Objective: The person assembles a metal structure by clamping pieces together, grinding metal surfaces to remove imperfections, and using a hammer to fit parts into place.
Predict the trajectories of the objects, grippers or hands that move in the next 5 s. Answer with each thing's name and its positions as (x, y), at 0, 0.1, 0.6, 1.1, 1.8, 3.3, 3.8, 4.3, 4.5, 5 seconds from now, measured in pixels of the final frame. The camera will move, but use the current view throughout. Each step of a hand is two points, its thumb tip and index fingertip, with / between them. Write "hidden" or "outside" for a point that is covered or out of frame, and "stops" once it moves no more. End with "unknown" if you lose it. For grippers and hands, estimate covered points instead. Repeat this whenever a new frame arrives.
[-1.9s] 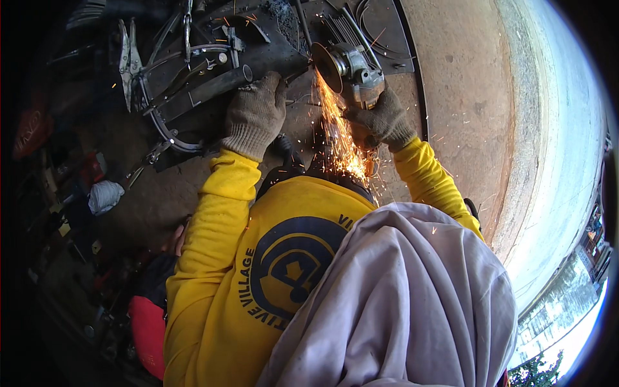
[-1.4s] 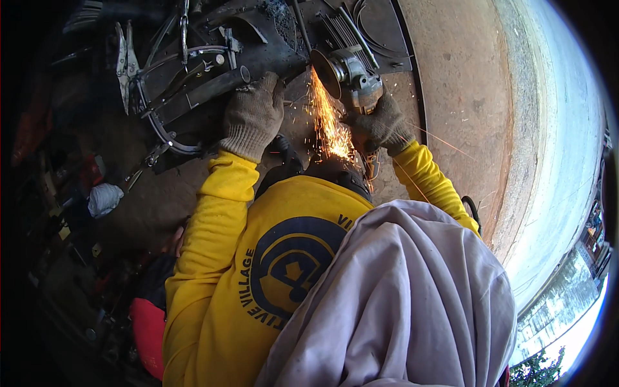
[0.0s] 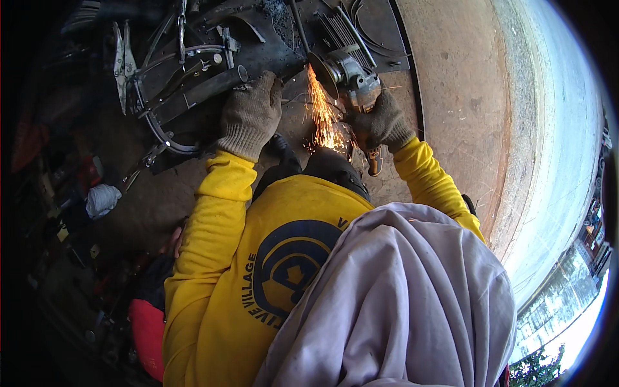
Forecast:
orange angle grinder: (361, 100) (361, 99) (363, 98) (381, 103) (385, 119) (394, 120) (386, 116) (369, 111) stops
short curved metal rod: (282, 78) (282, 77) (282, 77) (265, 89) (251, 75) (288, 83) (288, 88) (286, 92) stops
left hand: (277, 83)/(270, 84) (278, 83)/(270, 84) (278, 83)/(270, 82) (257, 71)/(269, 66) (260, 68)/(253, 63) (285, 95)/(290, 93) (286, 95)/(293, 89) (285, 101)/(293, 92) (284, 101)/(293, 94) (285, 106)/(293, 97)
right hand: (345, 116)/(354, 86) (344, 115)/(353, 84) (348, 112)/(355, 80) (363, 115)/(372, 94) (364, 133)/(382, 104) (378, 127)/(392, 109) (362, 129)/(391, 96) (348, 132)/(382, 90) (350, 129)/(384, 90) (349, 128)/(387, 88)

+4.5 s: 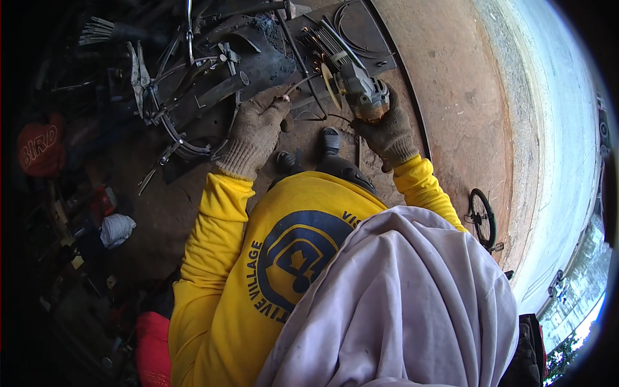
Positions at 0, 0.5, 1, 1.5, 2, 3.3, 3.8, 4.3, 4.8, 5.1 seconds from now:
short curved metal rod: (288, 92) (289, 94) (281, 94) (281, 93) (284, 96) (282, 97) stops
left hand: (288, 99)/(295, 93) (289, 104)/(295, 96) (278, 102)/(287, 96) (279, 102)/(289, 95) (282, 106)/(290, 99) (278, 106)/(284, 100) stops

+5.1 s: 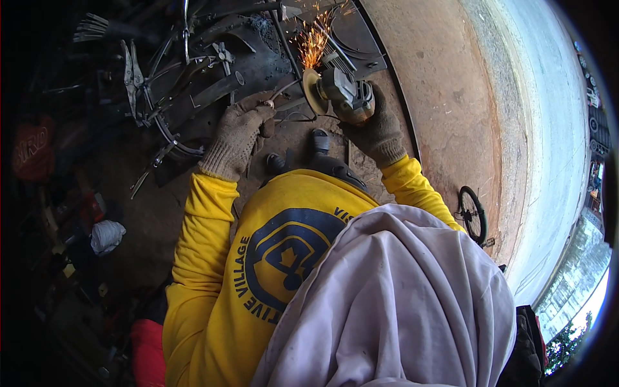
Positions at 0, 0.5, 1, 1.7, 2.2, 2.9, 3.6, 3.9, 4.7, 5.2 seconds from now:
orange angle grinder: (353, 104) (359, 100) (352, 100) (361, 103) (357, 103) (364, 105) (385, 99) (388, 103) (350, 121) (326, 127)
short curved metal rod: (274, 97) (268, 95) (272, 94) (271, 95) (275, 94) (272, 97) (321, 128) (352, 123) hidden hidden
left hand: (271, 108)/(279, 99) (264, 104)/(274, 99) (269, 104)/(277, 97) (255, 108)/(262, 104) (262, 105)/(269, 101) (254, 111)/(265, 105) (325, 136)/(326, 122) (358, 148)/(354, 135) (334, 170)/(334, 169) (314, 190)/(308, 179)
right hand: (341, 124)/(367, 83) (341, 122)/(371, 83) (339, 123)/(366, 81) (341, 128)/(364, 86) (338, 130)/(364, 85) (344, 128)/(367, 89) (379, 100)/(385, 81) (402, 91)/(397, 77) (369, 109)/(354, 101) (337, 118)/(323, 116)

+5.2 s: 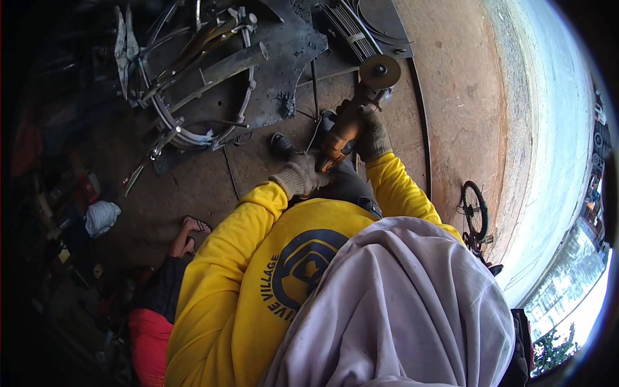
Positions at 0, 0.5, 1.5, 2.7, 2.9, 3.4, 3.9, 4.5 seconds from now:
orange angle grinder: (353, 116) (300, 125) hidden (323, 96) stops
short curved metal rod: hidden hidden (259, 206) hidden hidden hidden (267, 215) (224, 193)
dark metal hammer: outside outside outside hidden hidden outside outside (372, 5)
left hand: (329, 181)/(323, 167) (303, 183)/(292, 173) (274, 210)/(266, 207) (288, 247)/(285, 234) (286, 244)/(285, 231) (285, 235)/(283, 230) (281, 225)/(280, 218) (233, 194)/(227, 188)
right hand: (363, 107)/(346, 102) (296, 119)/(294, 113) (299, 78)/(307, 69) (216, 16)/(216, 4) (211, 17)/(214, 6) (213, 15)/(217, 7) outside (372, 37)/(355, 30)

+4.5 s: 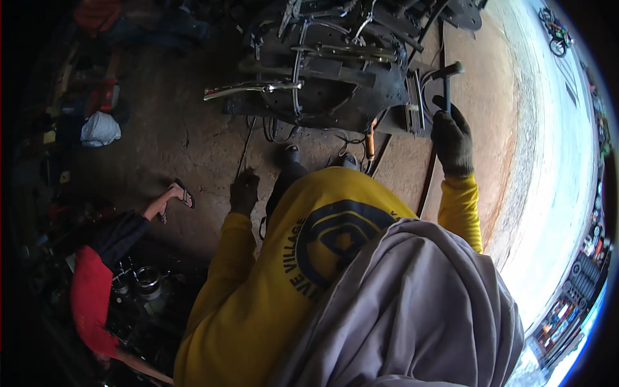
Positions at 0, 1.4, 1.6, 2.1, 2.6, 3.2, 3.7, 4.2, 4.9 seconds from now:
dark metal hammer: (447, 92) (363, 162) (359, 159) (346, 156) (374, 161) (350, 158) (372, 157) (346, 161) (344, 163)
left hand: (254, 176)/(250, 169) (239, 100)/(238, 91) unknown
right hand: (442, 112)/(433, 103) (334, 156)/(341, 151) (332, 153)/(340, 149) (329, 153)/(341, 145) (340, 153)/(351, 147) (327, 154)/(336, 146) (336, 151)/(347, 142) (319, 161)/(330, 147) (317, 163)/(332, 147)

